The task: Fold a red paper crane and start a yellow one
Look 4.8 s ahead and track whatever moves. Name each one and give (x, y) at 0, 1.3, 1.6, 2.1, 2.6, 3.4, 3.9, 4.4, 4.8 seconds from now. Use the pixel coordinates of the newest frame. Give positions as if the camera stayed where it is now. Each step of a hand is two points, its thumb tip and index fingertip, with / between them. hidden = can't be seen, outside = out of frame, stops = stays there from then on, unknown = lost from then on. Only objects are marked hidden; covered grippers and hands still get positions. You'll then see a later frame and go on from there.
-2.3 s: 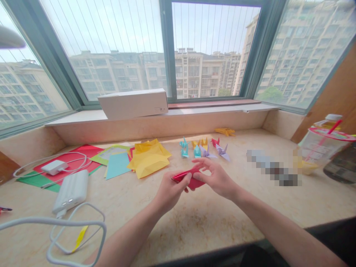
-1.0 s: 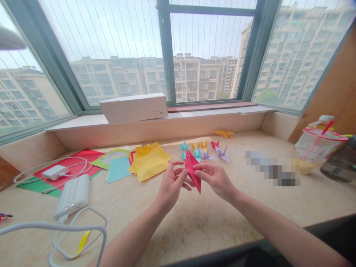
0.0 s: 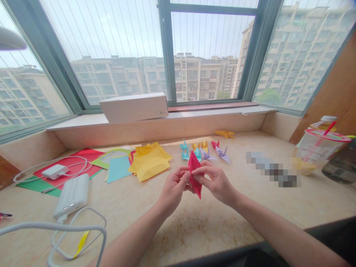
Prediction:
partly folded red paper crane: (195, 173) (196, 179) (195, 182) (195, 187) (195, 184) stops
left hand: (192, 172)/(194, 172) (198, 187)/(201, 181) (198, 184)/(197, 183) (201, 186)/(196, 184) (199, 184)/(194, 181) (198, 181)/(197, 178) (197, 180)/(199, 179) (196, 176)/(199, 178) (195, 175)/(197, 176)
right hand: (195, 177)/(191, 175) (196, 175)/(196, 163) (195, 177)/(193, 177) (197, 181)/(197, 186) (202, 179)/(195, 183) (202, 179)/(195, 181) (203, 179)/(197, 182) (201, 183)/(196, 182) (201, 180)/(194, 180)

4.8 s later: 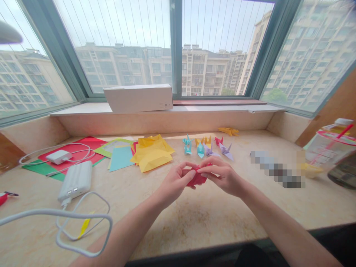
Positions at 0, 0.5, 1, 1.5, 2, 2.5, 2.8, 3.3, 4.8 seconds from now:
partly folded red paper crane: (197, 177) (197, 177) (197, 169) (196, 169) (196, 168) (198, 170) (198, 169) (198, 169) (196, 166)
right hand: (204, 175)/(197, 174) (204, 175)/(197, 174) (202, 167)/(202, 154) (198, 168)/(201, 150) (198, 168)/(196, 154) (198, 170)/(194, 161) (197, 171)/(193, 162) (198, 171)/(195, 162) (198, 169)/(203, 156)

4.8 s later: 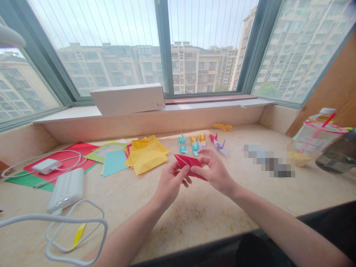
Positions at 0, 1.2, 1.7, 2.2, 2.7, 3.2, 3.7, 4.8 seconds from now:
partly folded red paper crane: (190, 165) (186, 162) (187, 158) (188, 164) (191, 169) (190, 170) (189, 171) (185, 171)
left hand: (191, 166)/(191, 167) (193, 169)/(194, 167) (191, 167)/(195, 159) (192, 168)/(195, 163) (193, 168)/(195, 164) (194, 169)/(196, 165) (191, 168)/(193, 167) (185, 164)/(188, 167)
right hand: (192, 168)/(197, 154) (194, 169)/(190, 167) (194, 171)/(188, 169) (196, 161)/(195, 153) (194, 165)/(192, 160) (194, 166)/(192, 163) (194, 165)/(193, 166) (195, 170)/(187, 167)

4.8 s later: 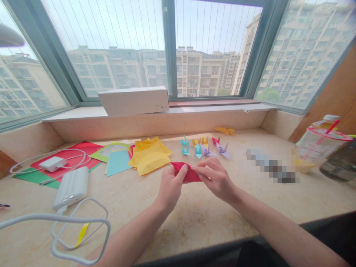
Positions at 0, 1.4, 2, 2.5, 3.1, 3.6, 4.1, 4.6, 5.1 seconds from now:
right hand: (199, 172)/(191, 168) (199, 173)/(190, 169) (200, 173)/(192, 169) (199, 174)/(190, 170) (194, 170)/(191, 168) (196, 168)/(193, 171) (197, 167)/(196, 173) (196, 167)/(193, 169) (200, 166)/(198, 169)

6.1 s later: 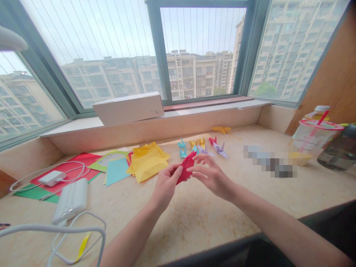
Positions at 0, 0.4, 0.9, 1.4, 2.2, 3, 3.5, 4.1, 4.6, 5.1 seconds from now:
partly folded red paper crane: (186, 167) (189, 167) (191, 168) (192, 166) (192, 165) (191, 172) (192, 173) (190, 172) (187, 170) (186, 167)
left hand: (185, 167)/(188, 167) (188, 170)/(190, 167) (190, 173)/(194, 170) (193, 176)/(196, 169) (193, 176)/(194, 168) (192, 172)/(196, 176) (197, 179)/(197, 177) (196, 178)/(196, 176) (194, 173)/(193, 171) (190, 170)/(190, 170)
right hand: (195, 175)/(187, 172) (195, 175)/(189, 175) (194, 174)/(193, 174) (195, 172)/(194, 172) (193, 171)/(198, 151) (192, 173)/(196, 149) (192, 175)/(195, 153) (193, 169)/(191, 170) (192, 170)/(188, 167) (192, 169)/(189, 171)

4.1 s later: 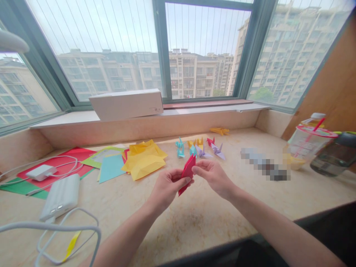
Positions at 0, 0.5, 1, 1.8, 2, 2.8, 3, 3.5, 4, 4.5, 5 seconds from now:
partly folded red paper crane: (187, 172) (185, 170) (184, 166) (184, 168) (185, 168) (181, 167) (182, 167) (186, 171) (185, 174) (189, 175) (186, 174)
left hand: (194, 178)/(193, 176) (192, 173)/(191, 171) (187, 170)/(188, 170) (186, 170)/(180, 166) (186, 171)/(184, 171) (187, 173)/(189, 171) (185, 173)/(189, 171) (187, 173)/(191, 172) (188, 175)/(191, 171) (191, 179)/(194, 175) (189, 175)/(189, 174)
right hand: (191, 169)/(189, 170) (190, 170)/(186, 167) (190, 169)/(187, 171) (189, 170)/(186, 170) (188, 171)/(186, 170) (188, 175)/(185, 174) (190, 173)/(187, 173) (192, 169)/(190, 169) (190, 174)/(188, 179) (192, 176)/(192, 176) (190, 176)/(186, 173)

